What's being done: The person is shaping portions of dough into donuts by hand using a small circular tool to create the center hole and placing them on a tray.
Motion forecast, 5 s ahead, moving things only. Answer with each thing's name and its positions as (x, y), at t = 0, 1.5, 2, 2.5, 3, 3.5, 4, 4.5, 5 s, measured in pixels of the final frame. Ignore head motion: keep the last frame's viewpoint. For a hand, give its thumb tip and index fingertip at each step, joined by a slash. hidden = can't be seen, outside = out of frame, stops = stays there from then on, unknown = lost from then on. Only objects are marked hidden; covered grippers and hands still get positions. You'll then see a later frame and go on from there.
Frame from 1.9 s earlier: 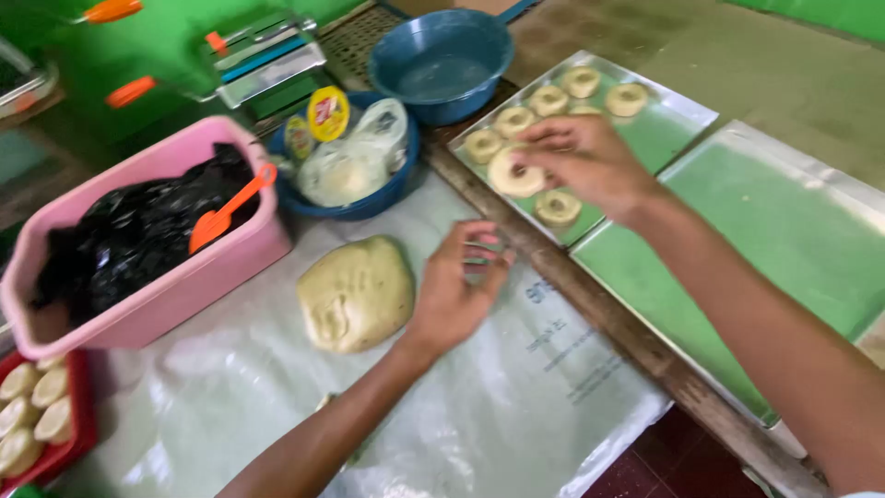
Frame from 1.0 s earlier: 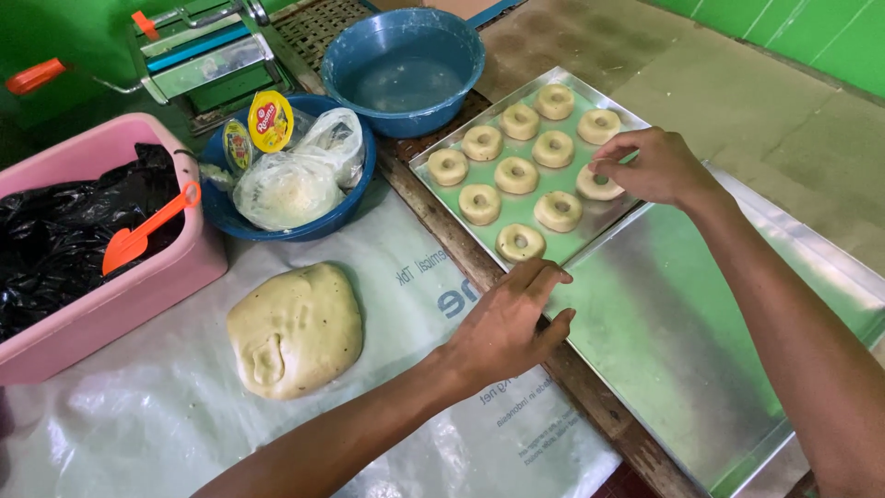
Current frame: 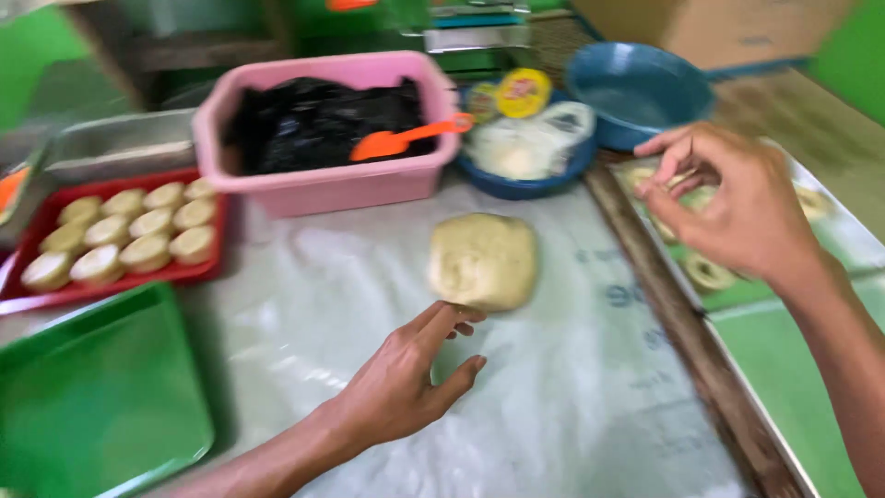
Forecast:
round donut dough piece: hidden outside outside outside outside (220, 326) (325, 325) (356, 347) (377, 365)
left hand: (474, 368)/(478, 323) (336, 353)/(294, 307) (336, 370)/(297, 324) (340, 369)/(311, 325) (343, 376)/(312, 326) (261, 358)/(284, 332) (329, 300)/(353, 307) (393, 358)/(382, 339) (380, 345)/(388, 343)
right hand: (653, 197)/(671, 189) outside outside outside outside (215, 323)/(211, 280) (326, 342)/(304, 298) (359, 369)/(336, 325) (350, 390)/(326, 334)

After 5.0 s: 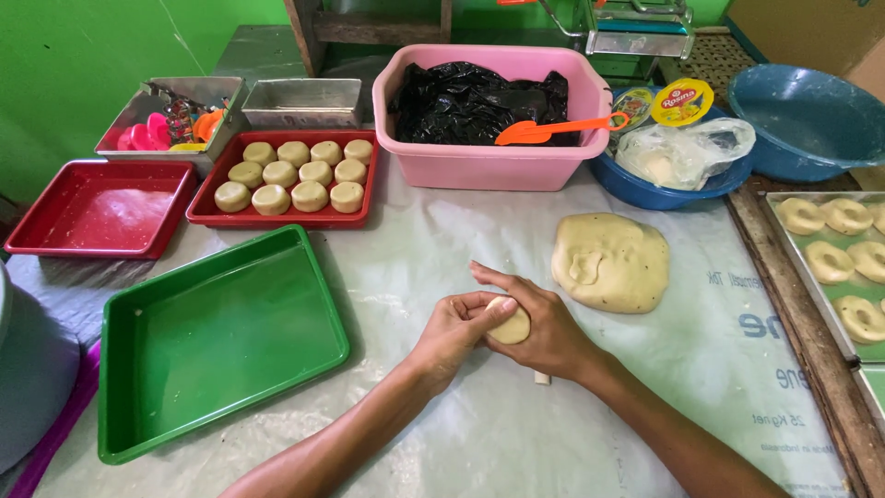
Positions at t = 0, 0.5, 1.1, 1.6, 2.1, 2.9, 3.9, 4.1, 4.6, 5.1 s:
round donut dough piece: (507, 321) (513, 316) (486, 303) (499, 310) (498, 312) stops
small white tube cutter: (542, 376) (542, 376) (539, 353) (530, 281) (509, 291) (505, 300) stops
left hand: (513, 303)/(513, 307) (524, 335)/(512, 302) (500, 331)/(497, 280) (522, 336)/(506, 294) (499, 336)/(500, 297) (510, 335)/(502, 295) (503, 310)/(504, 297) stops
right hand: (481, 336)/(474, 280) (484, 326)/(488, 305) (519, 349)/(551, 333) (529, 279)/(530, 249) (510, 293)/(510, 265) (511, 292)/(499, 284) (515, 285)/(509, 282) (511, 294)/(506, 286) (515, 285)/(511, 283) (517, 293)/(510, 286)

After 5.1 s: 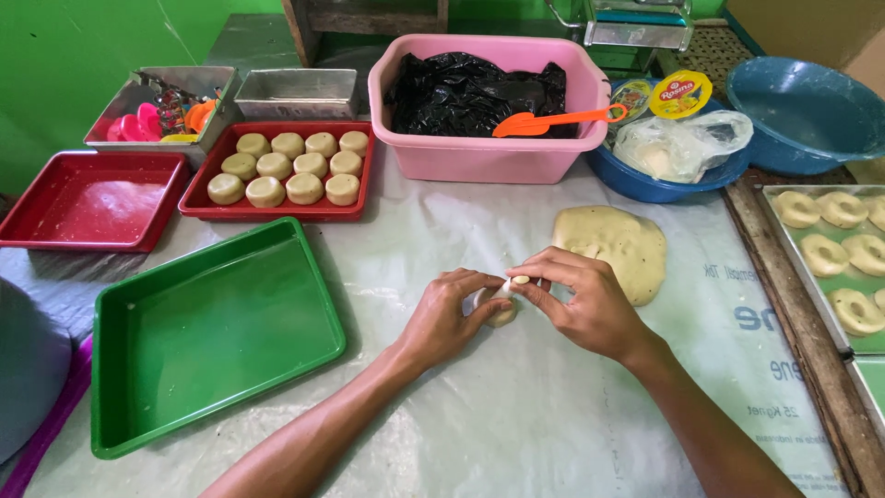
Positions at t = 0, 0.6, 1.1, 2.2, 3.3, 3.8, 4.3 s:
small dough plug: (520, 279) (522, 272) (523, 280) (584, 256) hidden hidden hidden
left hand: (500, 302)/(504, 289) (501, 302)/(503, 289) (502, 303)/(506, 288) (504, 301)/(503, 289) (497, 299)/(497, 288) (497, 300)/(499, 287) (492, 326)/(495, 285)
right hand: (516, 284)/(509, 276) (511, 289)/(509, 271) (520, 277)/(513, 277) (584, 263)/(586, 249) (567, 278)/(568, 250) (514, 282)/(503, 263) (513, 283)/(499, 273)

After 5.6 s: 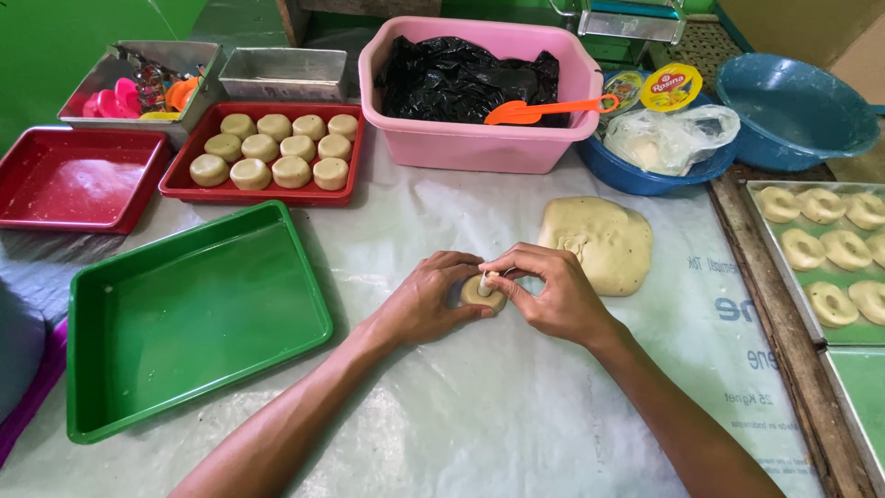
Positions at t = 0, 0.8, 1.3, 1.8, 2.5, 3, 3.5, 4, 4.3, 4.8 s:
small white tube cutter: (487, 284) (495, 275) (496, 278) (494, 283) (490, 281) (494, 281) (498, 280) (495, 283) (495, 282) (539, 294)
right hand: (488, 279)/(482, 273) (484, 277)/(488, 272) (490, 280)/(491, 271) (489, 282)/(485, 275) (485, 285)/(487, 273) (484, 287)/(491, 274) (485, 283)/(491, 274) (484, 286)/(492, 273) (492, 278)/(493, 264) (530, 275)/(525, 267)

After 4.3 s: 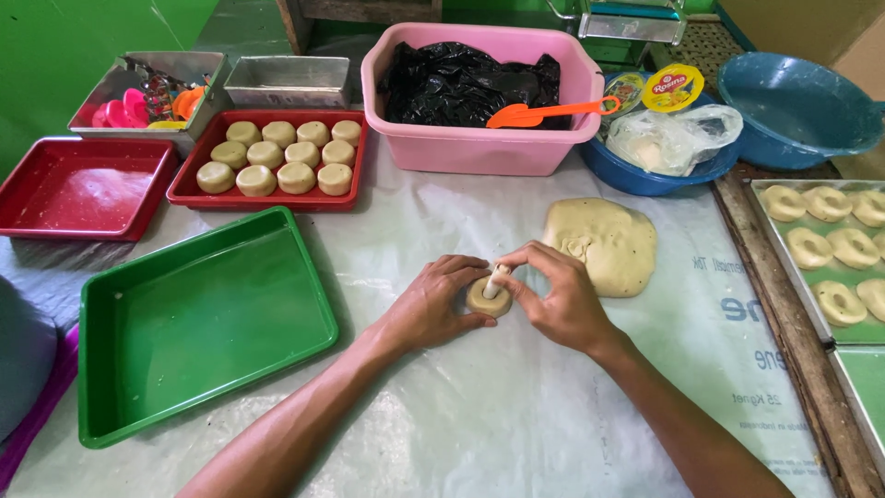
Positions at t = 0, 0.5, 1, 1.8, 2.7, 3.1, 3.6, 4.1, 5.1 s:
small white tube cutter: (495, 281) (538, 298) (538, 320) stops
left hand: (490, 327)/(487, 278) (489, 304)/(488, 268) (494, 321)/(493, 268) (465, 297)/(475, 280) (486, 307)/(473, 274) (486, 306)/(468, 276) (486, 302)/(469, 276) (486, 304)/(471, 274) (483, 293)/(468, 268)
right hand: (495, 280)/(496, 266) (534, 277)/(528, 269) (521, 287)/(516, 277) (513, 299)/(489, 281) (493, 297)/(488, 270) (495, 301)/(490, 273) (502, 286)/(492, 276) (498, 285)/(493, 275) (488, 306)/(493, 273)

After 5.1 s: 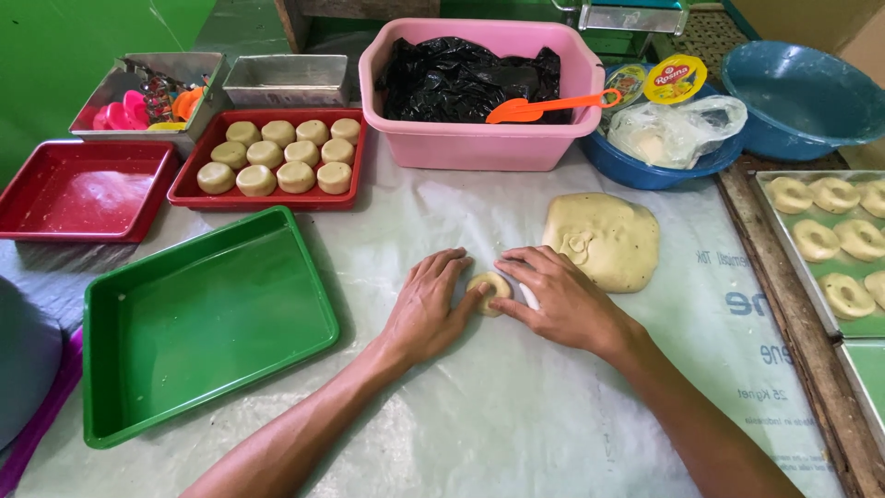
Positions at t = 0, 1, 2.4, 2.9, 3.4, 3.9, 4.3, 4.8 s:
round donut dough piece: (489, 293) (492, 295) (495, 285) (497, 274) (498, 275) (616, 237) outside outside
left hand: (485, 290)/(470, 264) (506, 334)/(477, 276) (470, 267)/(479, 274) (497, 289)/(487, 284) (494, 292)/(482, 288) (566, 274)/(557, 268) (804, 345)/(803, 319) outside
right hand: (491, 302)/(496, 270) (506, 296)/(494, 271) (504, 278)/(495, 253) (503, 271)/(497, 247) (499, 280)/(499, 249) (623, 227)/(617, 206) outside outside

